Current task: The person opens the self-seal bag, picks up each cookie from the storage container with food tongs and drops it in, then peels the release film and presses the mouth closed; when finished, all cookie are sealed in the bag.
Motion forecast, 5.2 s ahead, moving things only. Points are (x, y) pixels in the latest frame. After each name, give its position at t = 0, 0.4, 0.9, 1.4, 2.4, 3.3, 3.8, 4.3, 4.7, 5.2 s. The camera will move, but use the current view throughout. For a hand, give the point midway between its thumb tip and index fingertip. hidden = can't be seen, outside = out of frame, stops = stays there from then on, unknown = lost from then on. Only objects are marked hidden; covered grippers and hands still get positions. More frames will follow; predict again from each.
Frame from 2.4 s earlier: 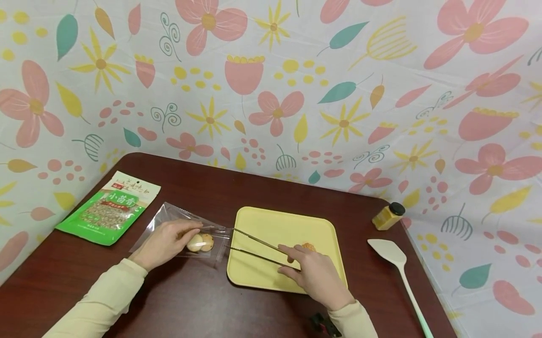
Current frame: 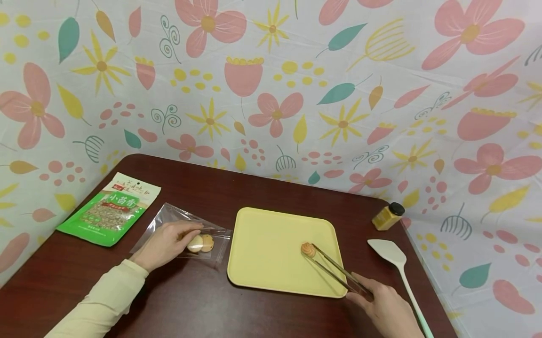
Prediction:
metal food tongs: (344, 276) (342, 275) (331, 269) (312, 264) (286, 259) (260, 254) (250, 252) (243, 249) (239, 248) (236, 247)
round golden cookie: (308, 249) (306, 248) (293, 244) (270, 241) (245, 241) (219, 242) (208, 241) (201, 241) (198, 240) (195, 240)
right hand: (354, 283) (355, 283) (344, 275) (323, 270) (298, 265) (274, 259) (264, 256) (257, 253) (253, 252) (249, 250)

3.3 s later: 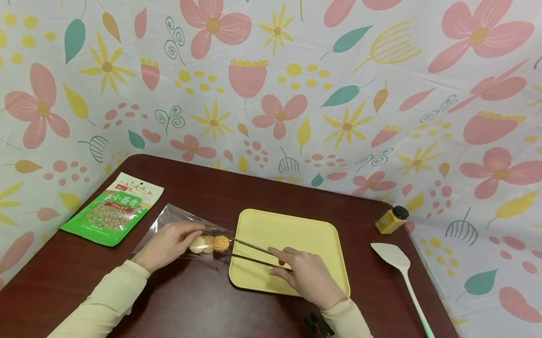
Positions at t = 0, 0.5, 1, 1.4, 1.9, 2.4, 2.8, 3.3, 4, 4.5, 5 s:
metal food tongs: (263, 256) (252, 254) (245, 251) (242, 250) (239, 249) (235, 248) (232, 247) (230, 246) (227, 248) (230, 249) (250, 250)
round golden cookie: (221, 243) (210, 242) (204, 242) (200, 241) (197, 241) (194, 241) hidden hidden hidden hidden hidden
right hand: (277, 261) (266, 258) (259, 255) (256, 254) (252, 252) (249, 252) (245, 251) (242, 250) (239, 252) (242, 253) (266, 255)

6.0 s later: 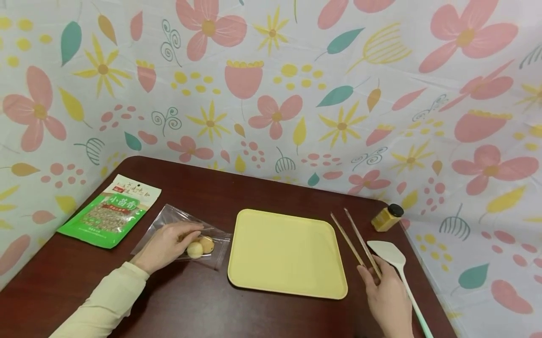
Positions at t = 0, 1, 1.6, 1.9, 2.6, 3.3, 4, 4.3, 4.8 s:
metal food tongs: (362, 253) (364, 279) (361, 281) (364, 285) stops
clear self-seal bag: (186, 238) (186, 238) (186, 238) (185, 238) (187, 236) (191, 239) (198, 233) (203, 229) (210, 234)
left hand: (210, 232) (209, 231) (208, 229) (204, 227) (201, 223) (200, 220) (209, 211) (207, 213) (202, 226)
right hand: (373, 260) (376, 281) (372, 287) (372, 278) (326, 245) (278, 238) (249, 224) (248, 220) (246, 201)

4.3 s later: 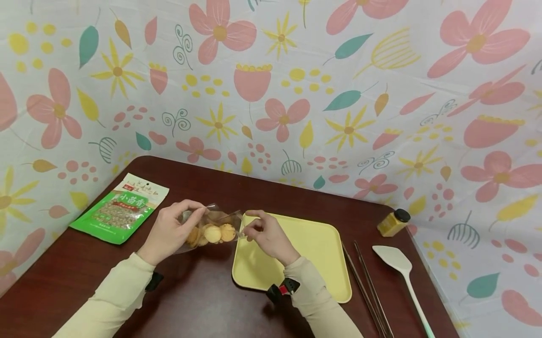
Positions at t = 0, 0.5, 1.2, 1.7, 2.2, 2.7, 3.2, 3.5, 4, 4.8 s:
left hand: (213, 212) (208, 225) (216, 222) (217, 219) (211, 216) (213, 216) (215, 219) (201, 210) (192, 205) (191, 206)
right hand: (253, 220) (252, 201) (233, 199) (234, 202) (247, 208) (231, 222) (229, 220) (243, 212) (250, 211) (248, 215)

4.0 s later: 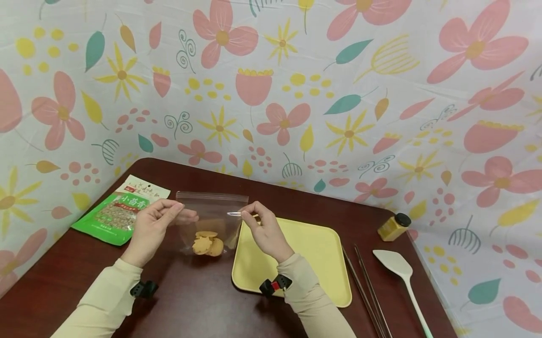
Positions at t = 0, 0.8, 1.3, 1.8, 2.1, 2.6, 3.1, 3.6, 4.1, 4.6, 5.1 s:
clear self-seal bag: (210, 226) (209, 227) (211, 231) (211, 227) (209, 228) (207, 235) stops
thin release film strip: (213, 196) (213, 196) (213, 196) (213, 196) (213, 196) hidden hidden hidden hidden (217, 204) (223, 204)
left hand: (192, 207) (192, 208) (198, 209) (200, 207) (209, 206) (218, 210) (224, 215) stops
right hand: (250, 214) (248, 217) (252, 219) (260, 207) (237, 206) (215, 205) (221, 206) (220, 206) (223, 205) (227, 202) (236, 196)

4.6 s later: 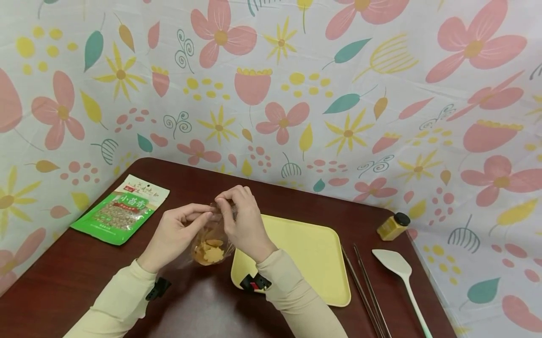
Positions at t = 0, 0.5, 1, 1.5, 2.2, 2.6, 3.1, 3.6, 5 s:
thin release film strip: (215, 204) (222, 204) (234, 200) (240, 200) (247, 200) (253, 199) (258, 198) (264, 198) (275, 198)
left hand: (223, 214) (221, 213) (217, 211) (212, 211) (207, 210) (204, 210) (200, 210) (198, 208) (195, 209)
right hand: (226, 202) (234, 196) (249, 191) (262, 188) (275, 186) (282, 185) (293, 185) (302, 184) (315, 186)

